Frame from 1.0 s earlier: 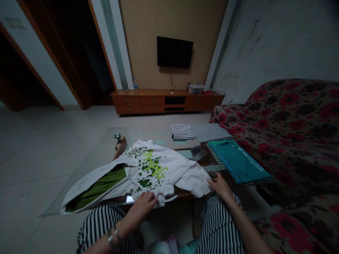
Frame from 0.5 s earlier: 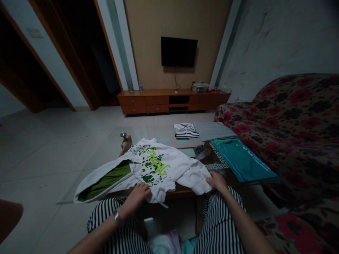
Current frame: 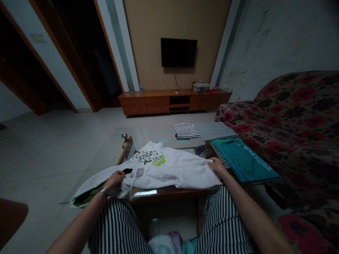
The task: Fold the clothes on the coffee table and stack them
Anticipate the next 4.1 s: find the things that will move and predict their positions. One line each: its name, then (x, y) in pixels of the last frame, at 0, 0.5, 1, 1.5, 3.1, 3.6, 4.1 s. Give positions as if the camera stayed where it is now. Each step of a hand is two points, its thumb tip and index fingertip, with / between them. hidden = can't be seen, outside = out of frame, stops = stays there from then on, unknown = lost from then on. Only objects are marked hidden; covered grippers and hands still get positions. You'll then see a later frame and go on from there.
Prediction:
white hoodie with green print: (156, 169) (159, 168) (159, 167) (159, 166) (85, 124) (92, 105) (134, 121)
left hand: (126, 176)/(125, 176) (153, 167)/(157, 162) (153, 166)/(155, 166) (152, 166)/(154, 165) unknown
right hand: (210, 162)/(209, 160) (213, 161)/(210, 154) (214, 164)/(213, 164) (213, 158)/(212, 153) (238, 19)/(235, 30) (169, 56)/(171, 60) (176, 125)/(175, 127)

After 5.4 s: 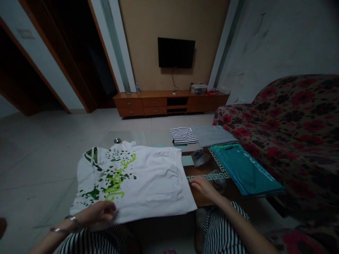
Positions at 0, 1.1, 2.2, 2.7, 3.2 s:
white hoodie with green print: (133, 183) (159, 180) (136, 176) (133, 184) (141, 185)
left hand: (111, 216)/(114, 212) (187, 190)/(185, 177) (84, 173)/(76, 170) unknown
right hand: (193, 184)/(189, 184) (195, 155)/(193, 152) (99, 169)/(101, 167) (99, 181)/(100, 170) (101, 164)/(103, 155)

